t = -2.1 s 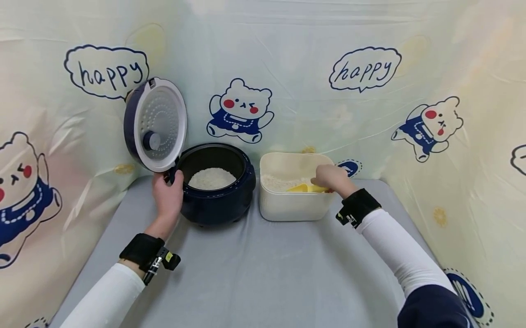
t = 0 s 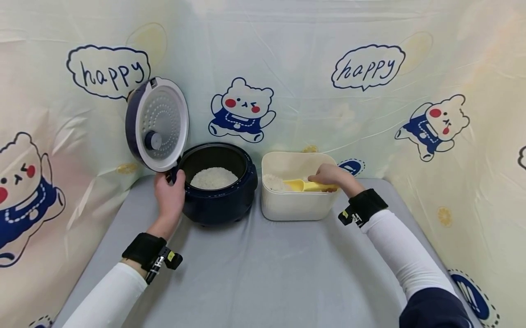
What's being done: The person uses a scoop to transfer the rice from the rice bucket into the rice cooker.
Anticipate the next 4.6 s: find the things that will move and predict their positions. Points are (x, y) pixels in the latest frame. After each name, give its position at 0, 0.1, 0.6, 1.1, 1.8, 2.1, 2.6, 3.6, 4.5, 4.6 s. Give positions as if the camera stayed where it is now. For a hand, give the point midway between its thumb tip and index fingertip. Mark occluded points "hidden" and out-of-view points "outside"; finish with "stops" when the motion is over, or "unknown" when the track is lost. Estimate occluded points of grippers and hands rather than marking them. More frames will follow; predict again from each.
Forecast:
yellow plastic rice scoop: (302, 185) (302, 184) (302, 179) (309, 176) (306, 169) (299, 165) (274, 155) (253, 145) (241, 152) (239, 152)
right hand: (305, 184) (306, 183) (311, 178) (321, 177) (317, 173) (311, 168) (286, 159) (266, 151) (256, 155) (254, 156)

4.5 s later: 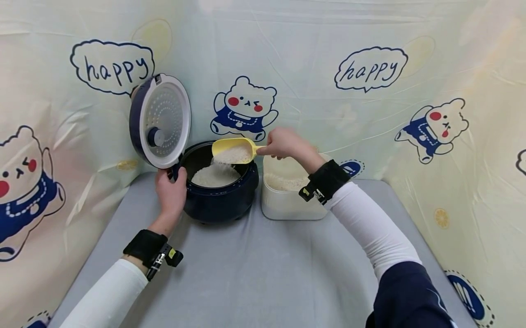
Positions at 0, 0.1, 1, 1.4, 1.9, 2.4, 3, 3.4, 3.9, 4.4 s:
yellow plastic rice scoop: (244, 150) (242, 151) (237, 146) (246, 148) (278, 153) (306, 161) (319, 172) (323, 177) (322, 177) (318, 181)
right hand: (258, 154) (256, 154) (253, 154) (262, 157) (290, 164) (316, 170) (327, 175) (329, 175) (329, 173) (322, 177)

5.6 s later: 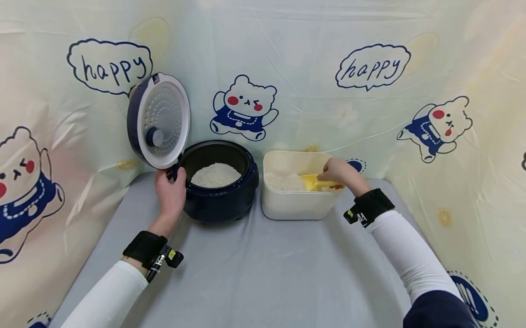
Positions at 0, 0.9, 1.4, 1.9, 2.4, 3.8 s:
yellow plastic rice scoop: (313, 183) (303, 184) (300, 183) (300, 180) (304, 177) (299, 165)
right hand: (313, 180) (302, 182) (301, 182) (304, 179) (311, 177) (307, 168)

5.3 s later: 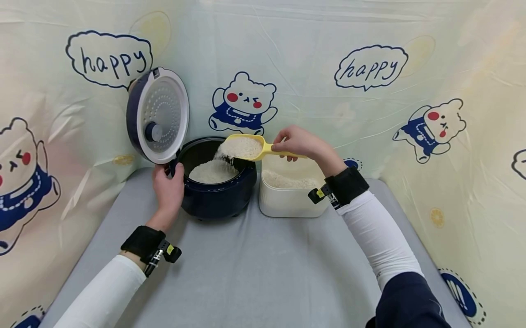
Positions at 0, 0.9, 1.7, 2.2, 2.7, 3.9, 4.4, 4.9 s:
yellow plastic rice scoop: (256, 148) (250, 148) (236, 148) (234, 145) (234, 147) (282, 153) (309, 163) (322, 168)
right hand: (266, 150) (258, 150) (242, 150) (244, 150) (248, 154) (289, 164) (315, 173) (330, 175)

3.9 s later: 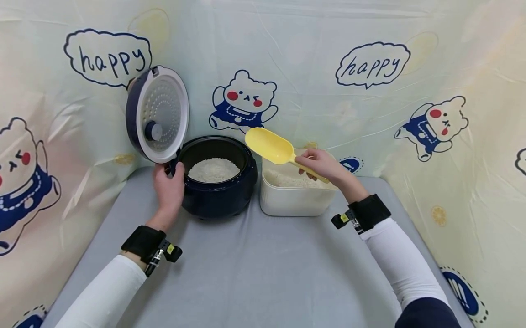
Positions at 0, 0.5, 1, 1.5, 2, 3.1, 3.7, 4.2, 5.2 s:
yellow plastic rice scoop: (283, 152) (310, 161) (323, 167) (317, 171) (316, 178) (300, 181) (297, 182) stops
right hand: (290, 163) (316, 171) (331, 173) (325, 174) (320, 178) (303, 183) (299, 184) stops

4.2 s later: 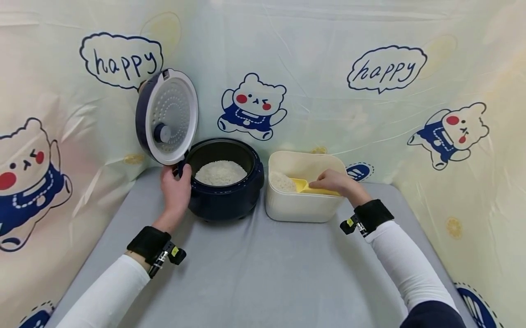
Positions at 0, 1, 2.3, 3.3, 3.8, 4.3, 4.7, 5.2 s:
yellow plastic rice scoop: (303, 186) (303, 184) (315, 172) (285, 160) (250, 154) (240, 159) (239, 161) (241, 158)
right hand: (305, 188) (306, 186) (324, 179) (294, 167) (258, 162) (249, 167) stops

